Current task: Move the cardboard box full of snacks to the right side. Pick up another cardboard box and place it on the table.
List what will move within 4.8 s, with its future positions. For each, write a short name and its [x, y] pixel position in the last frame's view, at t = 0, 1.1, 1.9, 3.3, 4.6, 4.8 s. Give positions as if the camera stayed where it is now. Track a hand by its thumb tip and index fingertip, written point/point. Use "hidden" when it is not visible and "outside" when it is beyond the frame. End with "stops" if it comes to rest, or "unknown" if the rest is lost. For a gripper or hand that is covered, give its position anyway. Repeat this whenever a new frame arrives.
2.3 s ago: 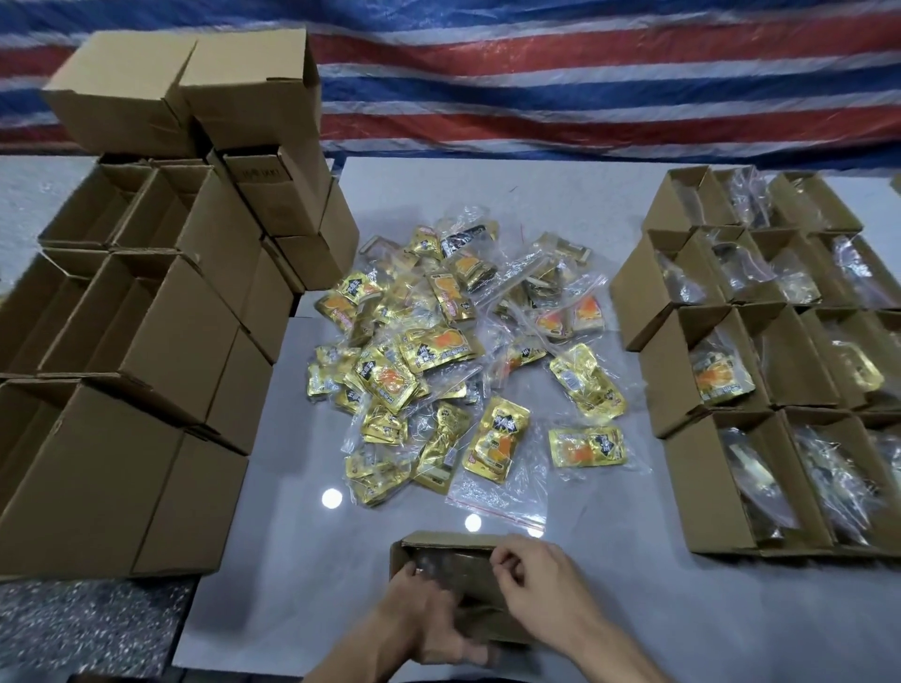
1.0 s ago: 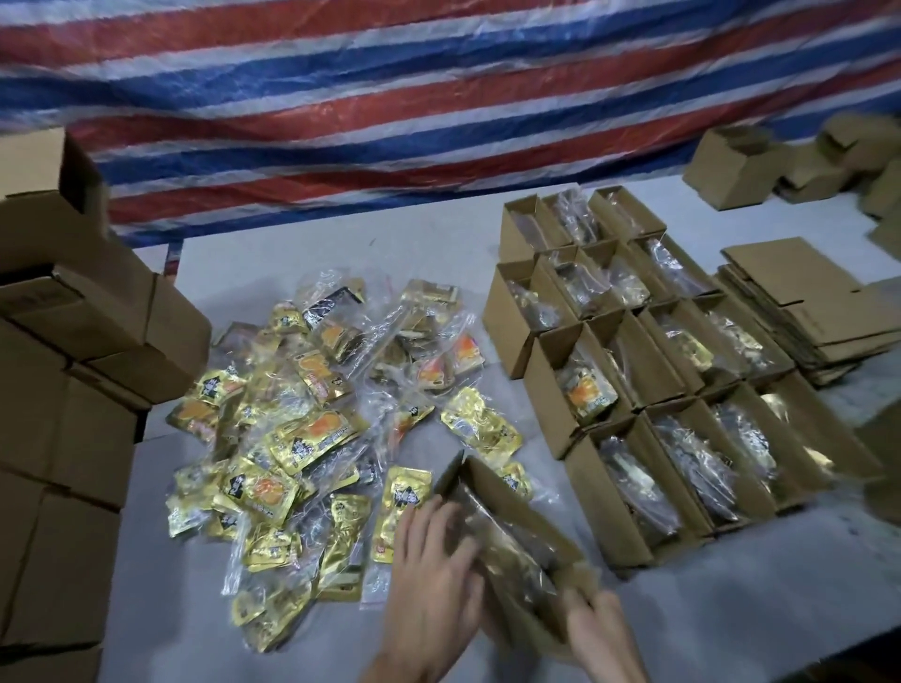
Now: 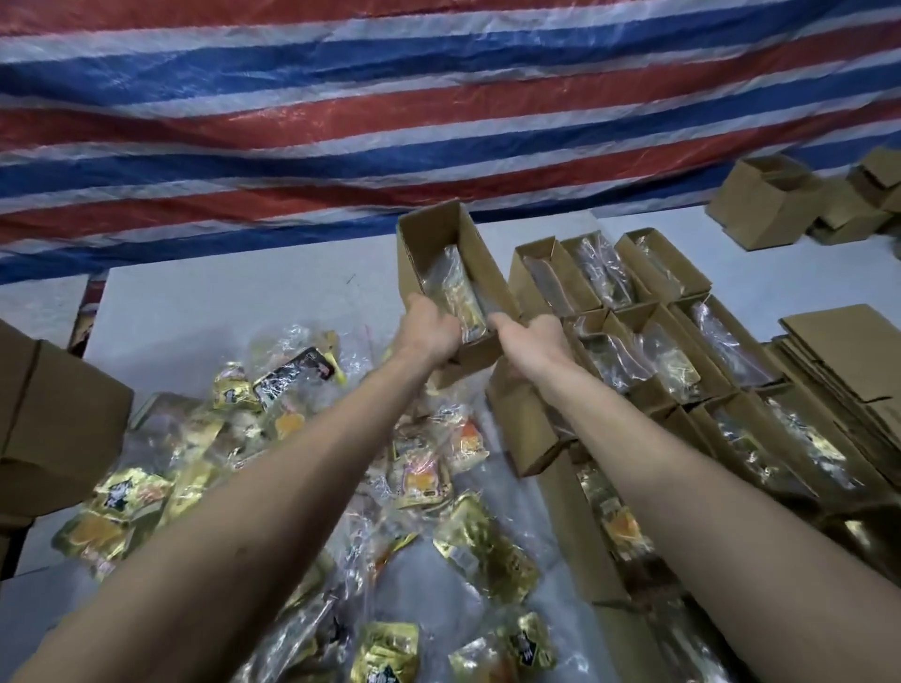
open cardboard box with snacks: [453, 289] [481, 295] [499, 303] stops
small brown cardboard box: hidden hidden hidden outside outside [239, 646]
clear bag of gold snack packets: [456, 293] [476, 301] [499, 307] stops
left hand: [438, 327]/[421, 310] [472, 324]/[454, 315] [482, 337]/[489, 333] outside unknown
right hand: [493, 311]/[504, 338] [517, 316]/[521, 325] [537, 325]/[534, 327] unknown

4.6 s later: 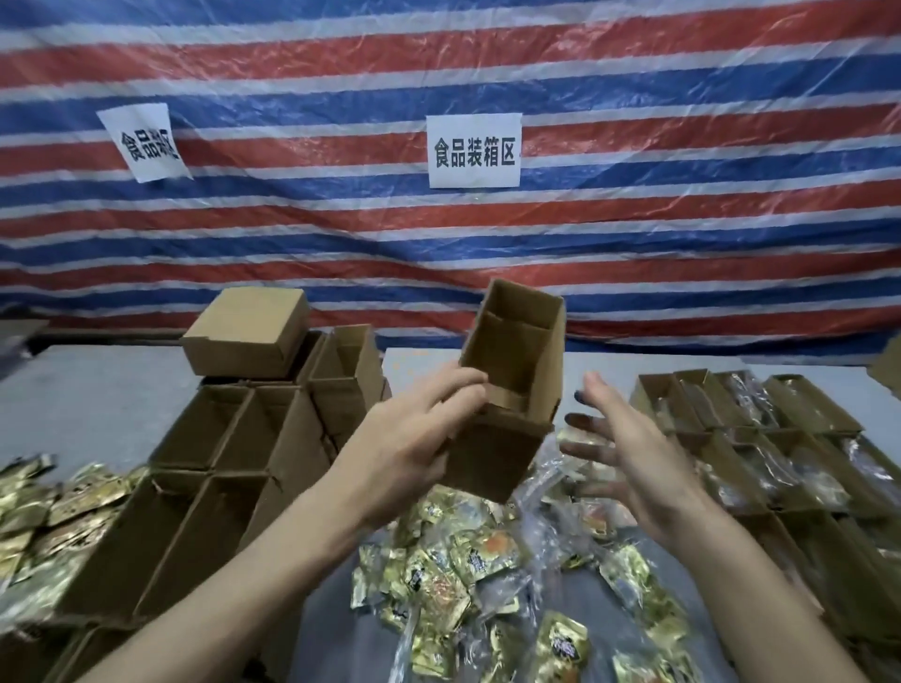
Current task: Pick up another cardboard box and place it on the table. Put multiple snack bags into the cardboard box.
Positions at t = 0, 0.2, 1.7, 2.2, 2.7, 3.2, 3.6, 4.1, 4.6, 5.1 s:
small brown cardboard box: [504, 387] [558, 514] [570, 646] outside outside outside outside outside outside outside
clear bag of gold snack packets: hidden [468, 679] [468, 679] [468, 679] [471, 679] outside [511, 651] [578, 665] outside outside
left hand: [463, 421]/[484, 392] [492, 584]/[524, 575] outside outside outside [462, 638]/[454, 671] [467, 603]/[492, 606] [529, 625]/[546, 623] outside outside
right hand: [580, 373]/[557, 385] [568, 528]/[559, 528] [616, 680]/[608, 682] outside outside outside outside outside outside outside

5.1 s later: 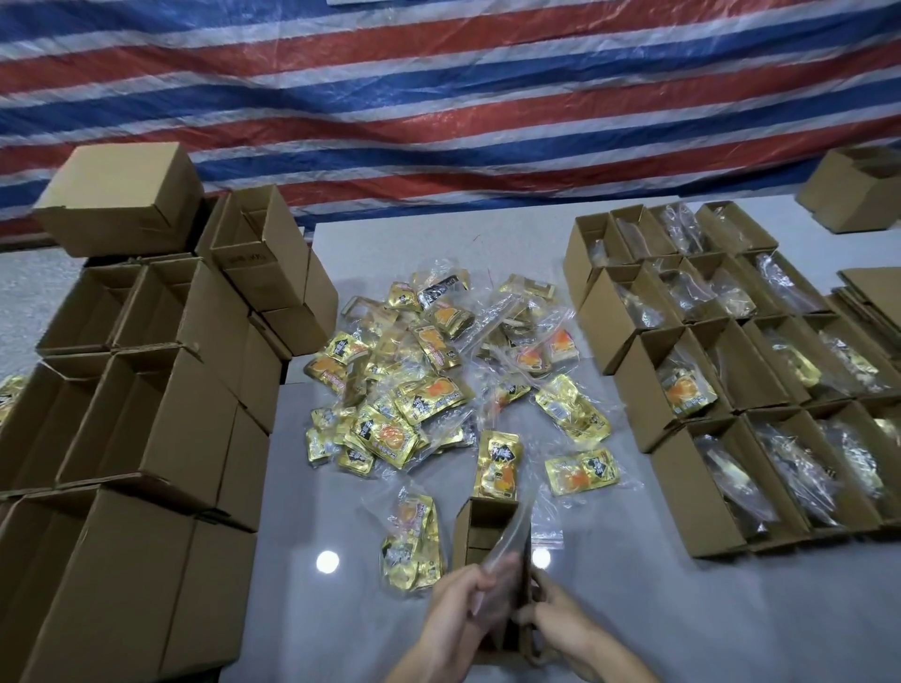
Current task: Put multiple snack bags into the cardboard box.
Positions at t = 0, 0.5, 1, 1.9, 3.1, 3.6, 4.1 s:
small brown cardboard box: [493, 580] [486, 581] [481, 578] [481, 588] [485, 604] [490, 607] [474, 587]
clear bag of gold snack packets: [504, 570] [500, 565] [485, 557] [482, 567] [469, 574] stops
clear bag of gold snack packets: [410, 538] [410, 538] [410, 538] [410, 538] [410, 538] [403, 536] [390, 545]
left hand: [498, 591]/[526, 581] [514, 610]/[516, 616] [501, 617]/[483, 583] [484, 602]/[483, 612] [375, 494]/[344, 485] [380, 498]/[374, 497] [370, 535]/[377, 531]
right hand: [526, 626]/[513, 578] [520, 636]/[505, 587] [512, 632]/[500, 581] [500, 596]/[501, 598] [513, 611]/[521, 602] [526, 608]/[536, 629] [505, 592]/[514, 606]

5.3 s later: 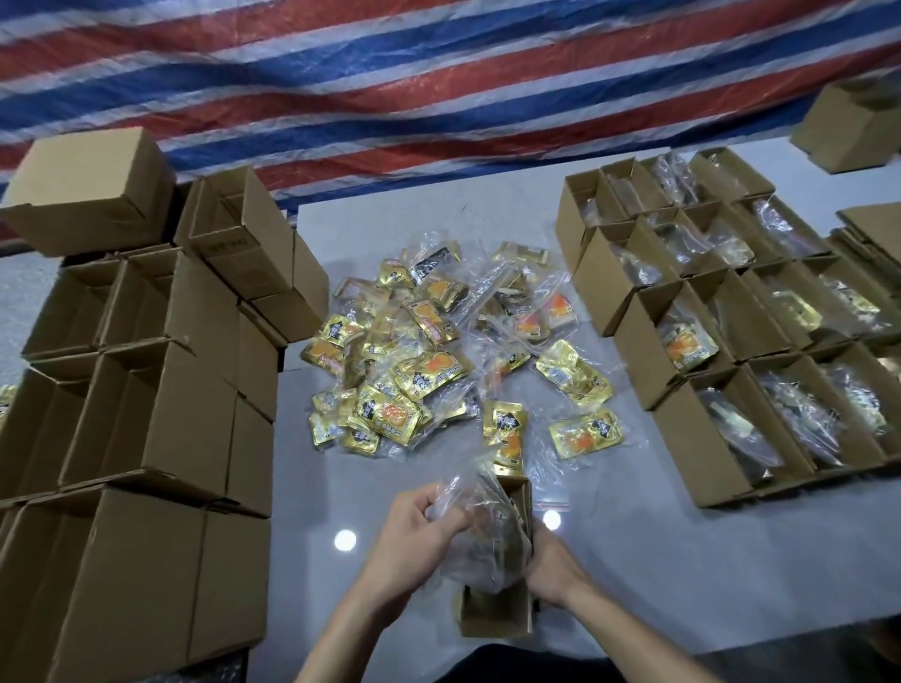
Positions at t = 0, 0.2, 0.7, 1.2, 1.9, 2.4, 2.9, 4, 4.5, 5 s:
clear bag of gold snack packets: [481, 528] [483, 526] [501, 539] [507, 520] [484, 529] [478, 520] [484, 514] [482, 520] [476, 538] [468, 560]
left hand: [474, 514]/[487, 512] [484, 519]/[491, 534] [510, 499]/[492, 517] [521, 521]/[527, 536] [483, 504]/[502, 533] [489, 540]/[479, 529] [475, 533]/[482, 506] [471, 518]/[467, 523] [470, 550]/[455, 569] [450, 551]/[443, 570]
right hand: [503, 558]/[509, 529] [519, 561]/[508, 531] [495, 547]/[499, 551] [501, 535]/[499, 539] [514, 557]/[508, 537] [510, 552]/[503, 540] [517, 558]/[507, 548] [503, 546]/[509, 500] [482, 527]/[471, 523] [471, 537]/[443, 532]

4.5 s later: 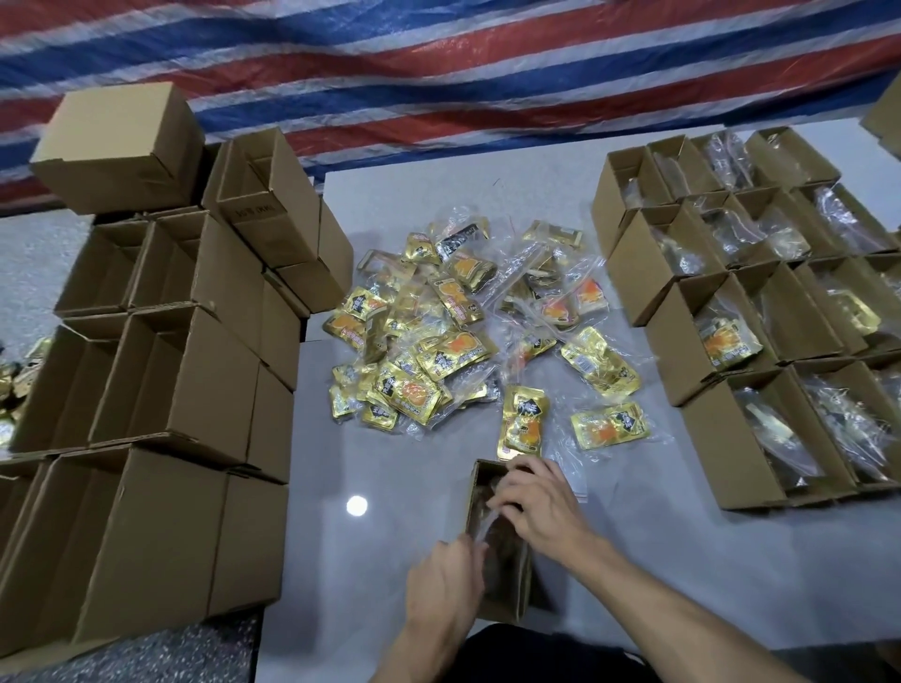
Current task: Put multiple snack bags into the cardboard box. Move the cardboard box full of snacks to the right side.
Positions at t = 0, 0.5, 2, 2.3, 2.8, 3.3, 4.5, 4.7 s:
small brown cardboard box: [498, 541] [494, 547] [497, 540] [496, 538] [497, 532] [539, 571] outside outside
clear bag of gold snack packets: [493, 524] [484, 546] [493, 536] [493, 516] [503, 504] [534, 555] outside outside
left hand: [486, 535]/[469, 552] [465, 534]/[457, 552] [467, 581]/[465, 571] [482, 599]/[485, 590] [504, 536]/[497, 491] [539, 560]/[519, 528] outside outside
right hand: [499, 512]/[488, 508] [487, 522]/[460, 515] [520, 489]/[504, 490] [513, 489]/[498, 476] [519, 521]/[531, 485] [570, 540]/[573, 549] outside outside

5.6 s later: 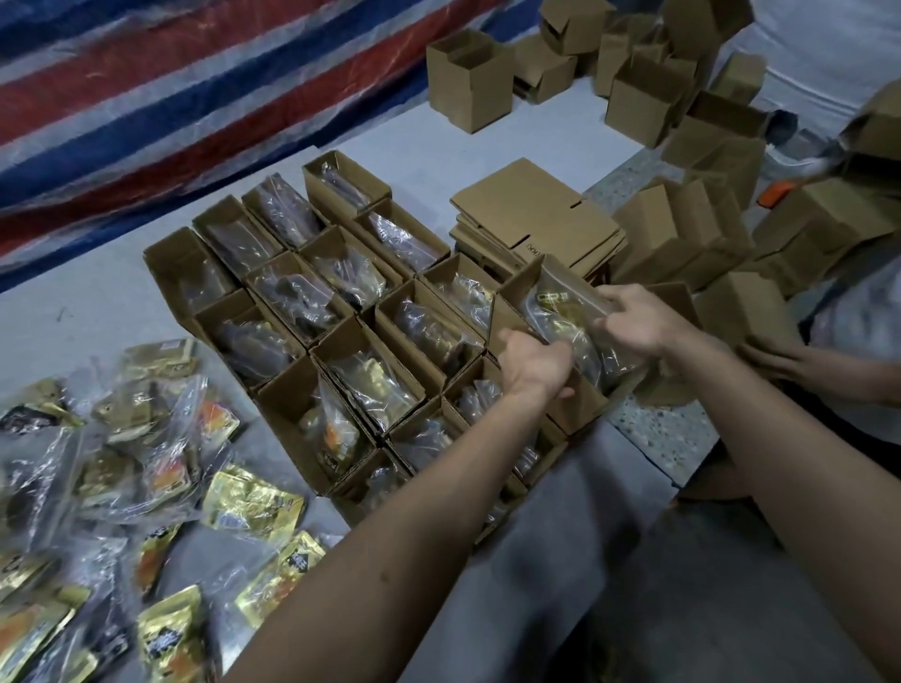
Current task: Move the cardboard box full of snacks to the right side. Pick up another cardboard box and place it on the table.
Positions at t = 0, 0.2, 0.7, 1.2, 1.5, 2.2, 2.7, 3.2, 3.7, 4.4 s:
clear bag of gold snack packets: [566, 324] [562, 329] [555, 331] [522, 365] hidden hidden hidden hidden hidden hidden
left hand: [569, 336]/[530, 333] [567, 342]/[522, 340] [556, 336]/[504, 346] [304, 397]/[309, 408] outside outside unknown
right hand: [596, 321]/[575, 305] [594, 332]/[572, 311] [583, 324]/[578, 286] [324, 361]/[311, 350] [86, 578]/[54, 588] outside outside outside outside outside

